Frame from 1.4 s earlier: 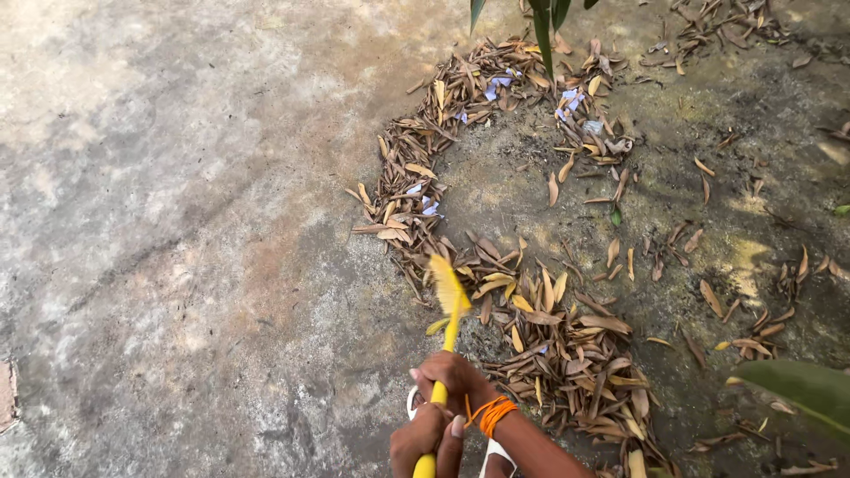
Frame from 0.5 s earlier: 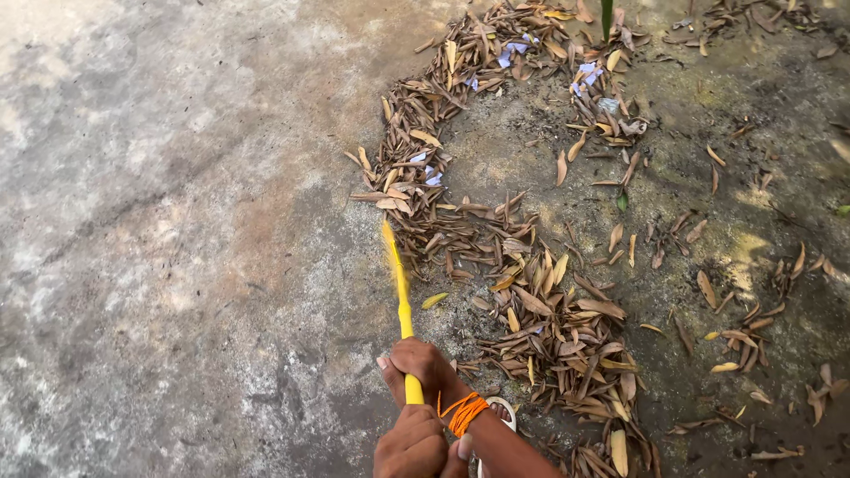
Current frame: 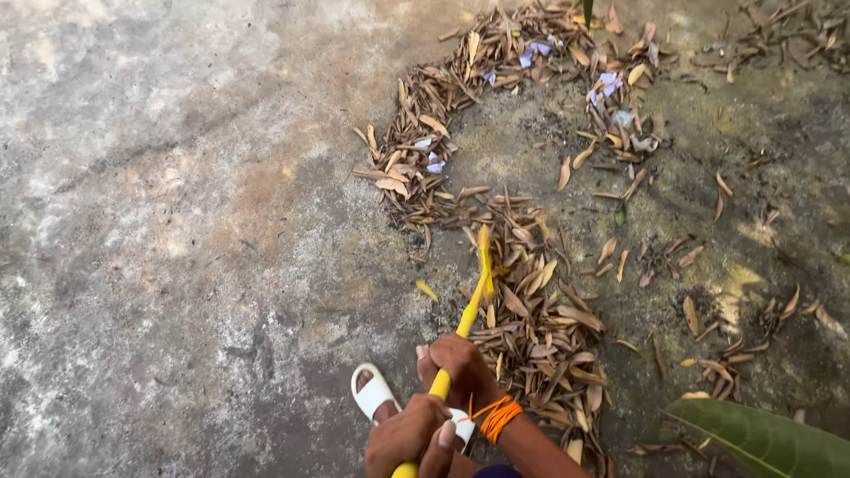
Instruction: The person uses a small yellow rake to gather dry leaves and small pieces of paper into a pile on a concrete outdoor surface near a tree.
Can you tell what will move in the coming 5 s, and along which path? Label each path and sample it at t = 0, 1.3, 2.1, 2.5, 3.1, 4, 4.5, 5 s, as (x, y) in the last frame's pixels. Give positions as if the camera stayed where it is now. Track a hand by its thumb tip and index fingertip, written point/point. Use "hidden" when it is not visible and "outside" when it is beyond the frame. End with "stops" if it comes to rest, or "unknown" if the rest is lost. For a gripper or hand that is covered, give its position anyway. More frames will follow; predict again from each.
yellow long-handled broom: (461, 335) (392, 341) (371, 360) (413, 349) (427, 348) (394, 389) (412, 389) (441, 424)
pile of dry brown leaves: (505, 232) (474, 238) (473, 252) (477, 251) (477, 250) (482, 263) (493, 254) (480, 268)
left hand: (447, 416)/(443, 435) (457, 431)/(426, 468) (417, 339)/(404, 378) (470, 378)/(435, 405) (464, 337)/(435, 378) (439, 374)/(428, 406) (452, 416)/(433, 442) (477, 426)/(451, 458)
right hand: (421, 351)/(442, 369) (375, 345)/(394, 365) (398, 312)/(416, 316) (392, 323)/(404, 318) (446, 297)/(432, 308) (417, 336)/(432, 351) (388, 370)/(404, 372) (422, 346)/(434, 357)

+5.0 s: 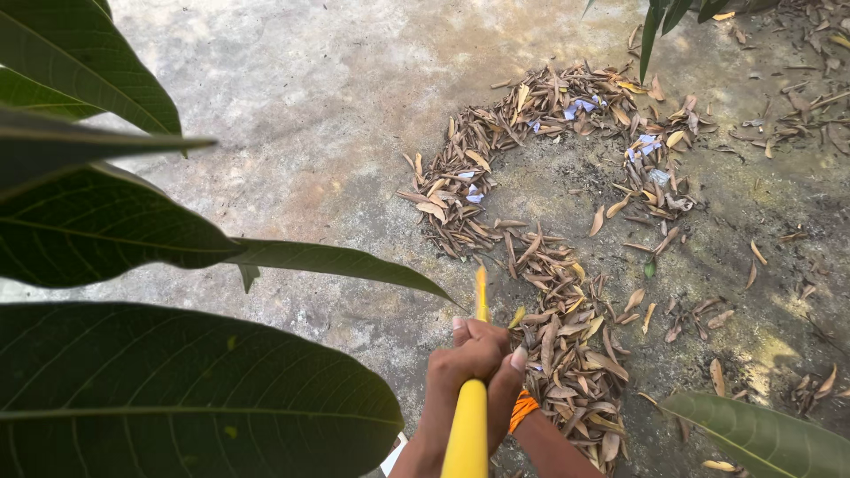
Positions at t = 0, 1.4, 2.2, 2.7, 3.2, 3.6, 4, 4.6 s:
yellow long-handled broom: (474, 385) (484, 454) outside outside outside (509, 464) outside (514, 355)
pile of dry brown leaves: (525, 250) (589, 302) (596, 329) (622, 354) (638, 363) (633, 349) (634, 325) (585, 229)
left hand: (517, 361)/(491, 388) outside outside outside outside outside outside (556, 343)/(525, 355)
right hand: (458, 327)/(467, 340) (450, 477)/outside outside outside outside (527, 436)/(538, 445) (496, 402)/(502, 409) (515, 313)/(527, 328)

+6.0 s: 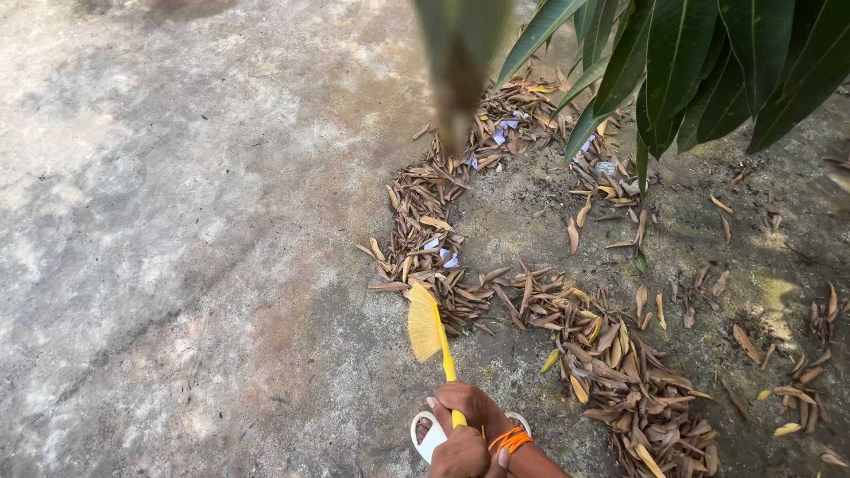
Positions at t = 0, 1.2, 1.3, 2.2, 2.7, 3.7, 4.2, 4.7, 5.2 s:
yellow long-handled broom: (450, 374) (545, 359) (545, 352) (517, 364) (533, 345) (535, 358) (525, 369) (550, 353) (470, 364)
pile of dry brown leaves: (531, 292) (585, 282) (588, 285) (571, 285) (601, 268) (620, 258) (595, 250) (616, 244) (609, 245)
small lavender paper scraps: (446, 256) (508, 237) (514, 241) (521, 238) (549, 244) (547, 255) (474, 250) stops
left hand: (503, 449)/(476, 465) (592, 340)/(568, 358) (596, 333)/(573, 351) (558, 344)/(540, 366) (582, 370)/(561, 397) (598, 385)/(577, 406) (553, 381)/(541, 395) (586, 388)/(573, 407) (526, 414)/(517, 439)
right hand: (431, 399)/(449, 405) (505, 321)/(526, 325) (511, 319)/(532, 324) (497, 336)/(510, 335) (487, 329)/(507, 338) (489, 341)/(511, 352) (497, 361)/(514, 367) (505, 348)/(526, 357) (438, 391)/(457, 393)

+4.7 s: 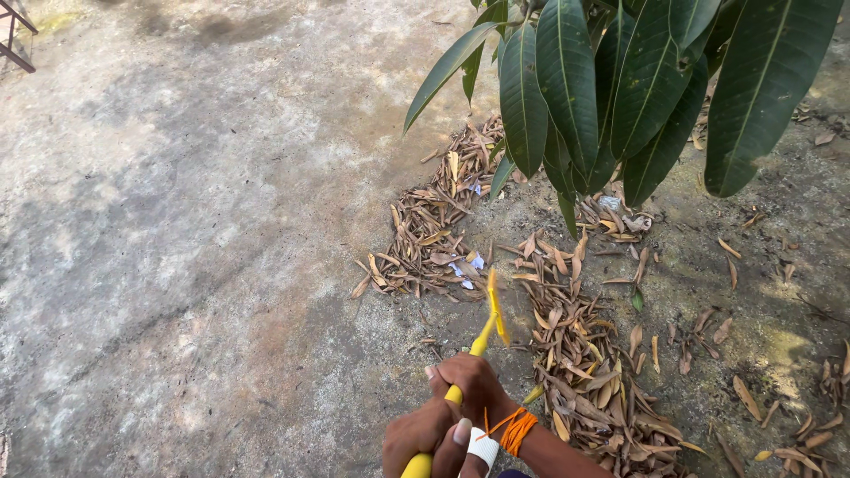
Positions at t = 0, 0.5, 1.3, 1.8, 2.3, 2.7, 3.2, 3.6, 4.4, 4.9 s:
yellow long-handled broom: (462, 381) (392, 386) (437, 389) (308, 415) (271, 437) (276, 422) (408, 420) (427, 388) (544, 403) (509, 425)
pile of dry brown leaves: (538, 276) (543, 277) (526, 297) (479, 303) (444, 323) (439, 319) (500, 301) (563, 288) (604, 276) (591, 278)
left hand: (468, 420)/(458, 438) (427, 441)/(415, 466) (447, 457)/outside (323, 396)/(317, 409) (283, 414)/(286, 437) (299, 443)/(278, 466) (414, 429)/(394, 451) (481, 416)/(452, 444) (618, 406)/(582, 437) (552, 400)/(536, 425)
right hand: (431, 373)/(453, 384) (363, 410)/(385, 414) (403, 397)/(425, 410) (310, 407)/(312, 404) (310, 397)/(330, 404) (264, 410)/(283, 414) (401, 391)/(420, 400) (405, 374)/(424, 384) (499, 352)/(523, 374) (502, 388)/(522, 393)

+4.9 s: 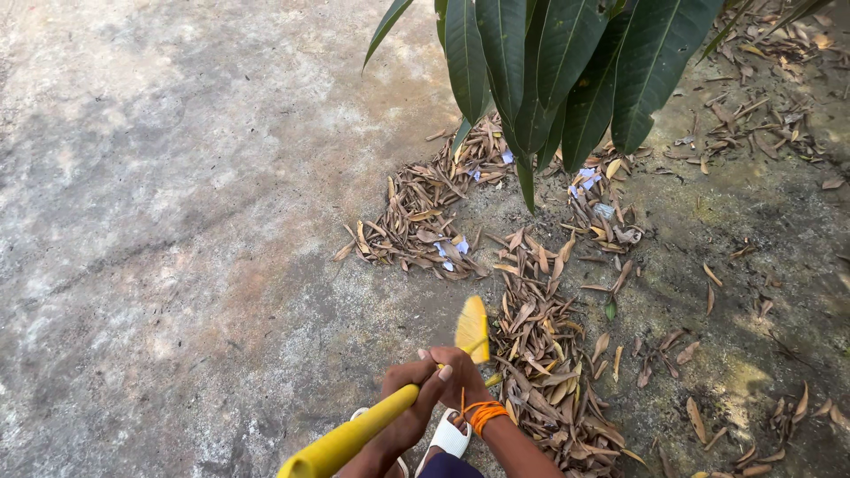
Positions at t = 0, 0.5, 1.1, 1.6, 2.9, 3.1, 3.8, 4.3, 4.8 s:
yellow long-handled broom: (412, 392) (423, 355) (457, 395) (416, 321) (265, 230) (323, 220) (312, 149) (321, 159) (261, 120)
pile of dry brown leaves: (518, 268) (509, 260) (510, 260) (477, 227) (349, 166) (388, 166) (358, 105) (363, 117) (308, 83)
small lavender paper scraps: (452, 252) (452, 252) (452, 252) (452, 252) (452, 252) (452, 252) (333, 110) (342, 123) (285, 102)
left hand: (445, 372)/(426, 393) (473, 399)/(439, 421) (492, 384)/(463, 404) (480, 367)/(461, 382) (292, 244)/(267, 259) (331, 223)/(308, 236) (327, 130)/(302, 150) (318, 144)/(300, 158) (260, 105)/(233, 118)
right hand: (421, 360)/(439, 368) (398, 326)/(420, 348) (455, 346)/(470, 358) (398, 301)/(411, 318) (263, 227)/(280, 238) (320, 226)/(336, 231) (312, 155)/(327, 169) (327, 171)/(341, 177) (270, 130)/(281, 129)

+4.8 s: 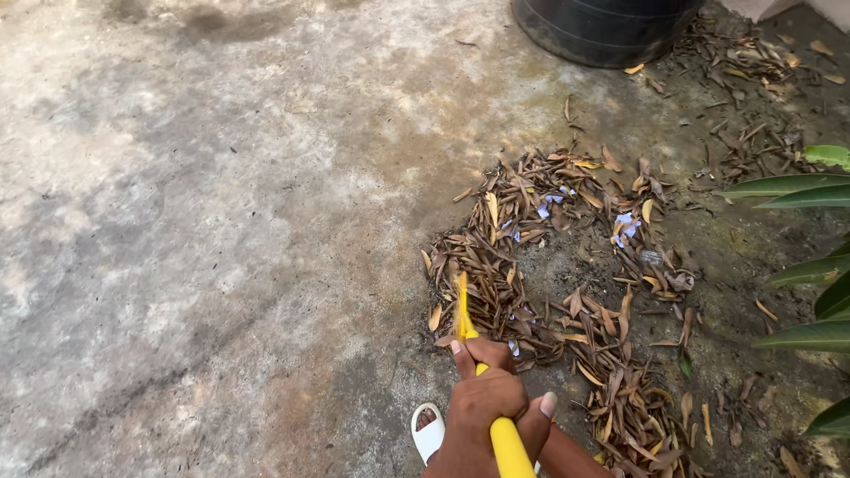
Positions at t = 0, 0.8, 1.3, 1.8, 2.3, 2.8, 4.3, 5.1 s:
yellow long-handled broom: (482, 369) (506, 372) (506, 373) (529, 381) (511, 372) (511, 375) (486, 368) (492, 381)
pile of dry brown leaves: (551, 312) (573, 319) (579, 321) (588, 320) (584, 319) (597, 314) (610, 312) (608, 325)
small lavender paper scraps: (515, 339) hidden hidden hidden hidden (580, 333) (604, 317) (606, 330)
left hand: (547, 404)/(503, 426) (559, 364)/(518, 380) (553, 366)/(519, 378) (587, 378)/(538, 388) (556, 369)/(522, 376) (567, 364)/(524, 376) (530, 400)/(501, 411) (573, 432)/(526, 438)
right hand: (453, 344)/(470, 343) (468, 336)/(485, 352) (482, 336)/(502, 348) (485, 325)/(501, 339) (488, 333)/(506, 345) (478, 313)/(496, 330) (457, 358)/(471, 359) (457, 363)/(474, 358)

